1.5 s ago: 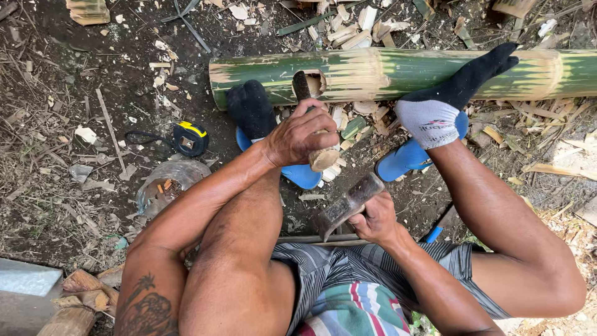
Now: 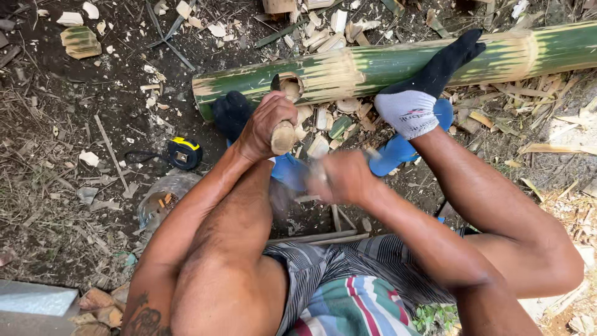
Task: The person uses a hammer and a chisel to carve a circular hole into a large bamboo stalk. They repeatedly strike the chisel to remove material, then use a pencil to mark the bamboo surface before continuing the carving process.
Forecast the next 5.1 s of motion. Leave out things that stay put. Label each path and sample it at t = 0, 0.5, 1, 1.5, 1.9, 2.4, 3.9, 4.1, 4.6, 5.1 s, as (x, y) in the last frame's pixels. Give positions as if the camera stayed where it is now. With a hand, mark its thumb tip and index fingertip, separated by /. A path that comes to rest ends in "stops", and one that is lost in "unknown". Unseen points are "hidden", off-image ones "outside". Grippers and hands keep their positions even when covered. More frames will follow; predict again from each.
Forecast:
claw hammer: (303, 182) (300, 149) (337, 179) (339, 201) (329, 208) (337, 242) (350, 249) (319, 163) (332, 175) (334, 215)
wooden-handled chisel: (281, 119) (284, 123) (276, 49) (303, 124) (303, 134) (307, 132) (311, 125) (310, 118) (303, 123) (310, 123)
left hand: (298, 133)/(290, 118) (301, 130)/(308, 119) (290, 67)/(276, 32) (298, 156)/(316, 155) (296, 167)/(314, 167) (304, 159)/(322, 154) (297, 147)/(325, 132) (296, 141)/(322, 128) (301, 142)/(317, 144) (314, 150)/(323, 139)
right hand: (307, 186)/(325, 184) (308, 164)/(322, 160) (336, 192)/(348, 194) (337, 211)/(346, 204) (331, 221)/(350, 211) (330, 213)/(355, 207) (335, 208)/(348, 194) (327, 186)/(348, 181) (340, 185)/(357, 185) (334, 214)/(358, 205)

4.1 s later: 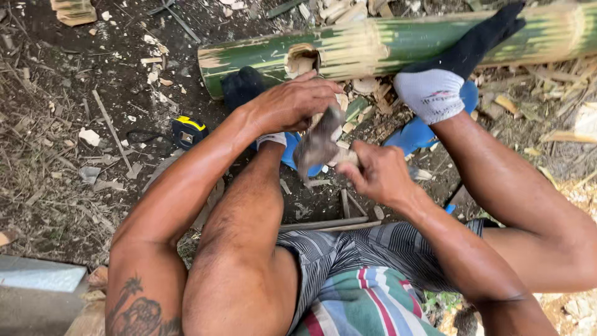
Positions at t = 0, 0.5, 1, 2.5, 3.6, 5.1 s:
claw hammer: (328, 147) (340, 160) (343, 204) (340, 118) (394, 197) (355, 110)
wooden-handled chisel: (319, 98) (311, 103) (320, 104) (319, 89) (338, 95) (327, 78)
left hand: (302, 123)/(333, 110) (309, 124)/(326, 127) (323, 134)/(334, 122) (314, 111)/(338, 91) (350, 118)/(367, 111) (335, 110)/(345, 81)
right hand: (336, 173)/(359, 168) (349, 171)/(367, 170) (343, 202)/(369, 193) (347, 149)/(360, 151) (372, 174)/(379, 178) (357, 137)/(363, 140)

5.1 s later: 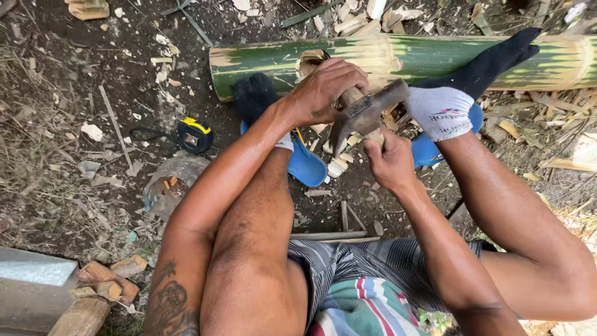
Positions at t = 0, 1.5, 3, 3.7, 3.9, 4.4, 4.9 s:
claw hammer: (368, 119) (347, 191) (302, 123) (302, 104) (308, 130) (379, 188) (382, 193)
wooden-handled chisel: (343, 86) (305, 105) (298, 95) (296, 79) (302, 82) (329, 115) (346, 113)
left hand: (348, 118)/(361, 91) (314, 128)/(319, 119) (303, 104)/(317, 79) (305, 95)/(305, 70) (316, 101)/(311, 85) (331, 133)/(356, 129) (357, 131)/(377, 135)
right hand: (369, 146)/(374, 149) (348, 203)/(359, 178) (313, 164)/(339, 151) (308, 146)/(334, 138) (326, 154)/(344, 150) (373, 198)/(372, 197) (377, 207)/(376, 200)

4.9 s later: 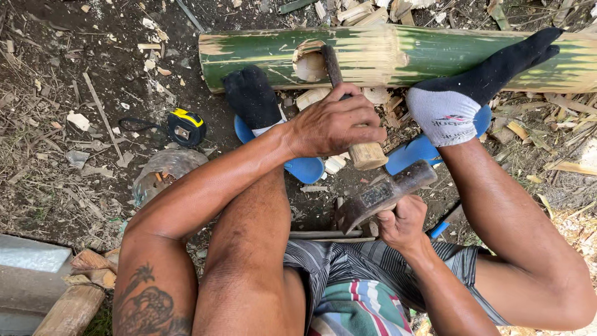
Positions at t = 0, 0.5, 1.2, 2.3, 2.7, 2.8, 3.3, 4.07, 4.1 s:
claw hammer: (385, 196) (390, 203) (405, 198) (361, 108) (381, 152) (378, 156) (349, 176) (315, 164) (316, 182)
wooden-handled chisel: (352, 110) (347, 105) (345, 94) (319, 88) (318, 114) (314, 112) (318, 98) (309, 96) (308, 92)
left hand: (362, 130)/(383, 136) (360, 124)/(378, 128) (358, 127)/(375, 107) (335, 96)/(346, 83) (311, 118)/(333, 123) (313, 124)/(329, 123) (323, 114)/(338, 107) (319, 105)/(327, 89) (320, 105)/(327, 88)
right hand: (379, 211)/(378, 201) (381, 213)/(382, 205) (384, 188)/(380, 191) (366, 131)/(375, 139) (379, 172)/(384, 176) (376, 175)/(384, 180) (351, 187)/(370, 185) (334, 186)/(357, 177) (332, 197)/(356, 183)

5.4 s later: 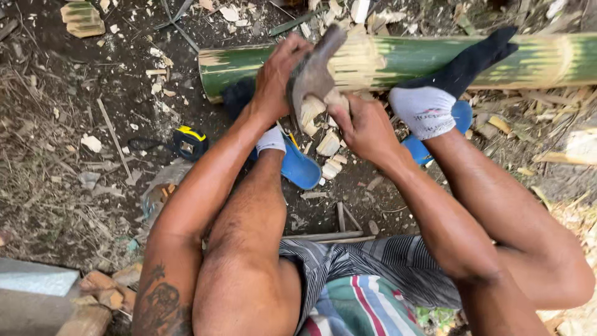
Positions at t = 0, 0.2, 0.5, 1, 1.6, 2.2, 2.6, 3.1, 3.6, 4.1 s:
claw hammer: (322, 84) (349, 106) (368, 132) (322, 143) (341, 112) (324, 66) (375, 65) (380, 111) (358, 159) (329, 193)
wooden-handled chisel: (298, 84) (304, 104) (300, 105) (295, 90) (304, 66) (304, 91) (300, 65) (298, 110) (302, 103) (306, 90)
left hand: (314, 90)/(316, 59) (307, 117)/(317, 113) (298, 119)/(315, 117) (297, 102)/(314, 98) (308, 80)/(320, 55) (313, 92)/(317, 67) (310, 83)/(316, 55) (292, 121)/(315, 117) (301, 118)/(318, 114) (309, 102)/(325, 89)
right hand: (331, 107)/(341, 109) (357, 130)/(362, 141) (370, 152)/(376, 163) (330, 168)/(349, 168) (343, 131)/(358, 129) (343, 87)/(356, 91) (372, 93)/(369, 93) (382, 132)/(383, 147) (362, 180)/(373, 183) (323, 171)/(348, 166)

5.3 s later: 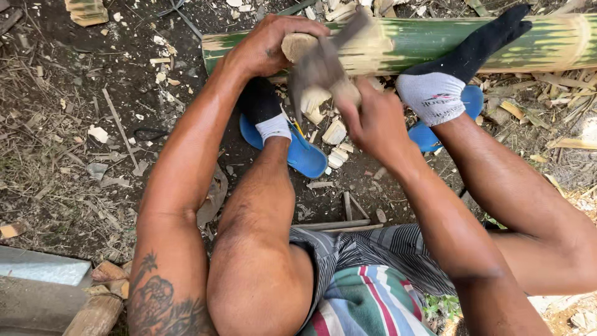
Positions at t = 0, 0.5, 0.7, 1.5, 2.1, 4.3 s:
claw hammer: (328, 73) (356, 63) (337, 46) (344, 125) (344, 125) (536, 137)
wooden-handled chisel: (300, 49) (304, 45) (304, 14) (365, 123) (381, 141) (381, 141)
brown bamboo post: hidden hidden hidden hidden outside (314, 34)
left hand: (308, 65)/(316, 43) (312, 62)/(318, 38) (312, 30)/(309, 5) (294, 99)/(307, 66) (312, 83)/(310, 71) (343, 36)/(327, 18)
right hand: (339, 103)/(351, 98) (358, 90)/(365, 96) (350, 80)/(356, 91) (369, 140)/(368, 128) (358, 64)/(360, 55) (509, 54)/(541, 39)

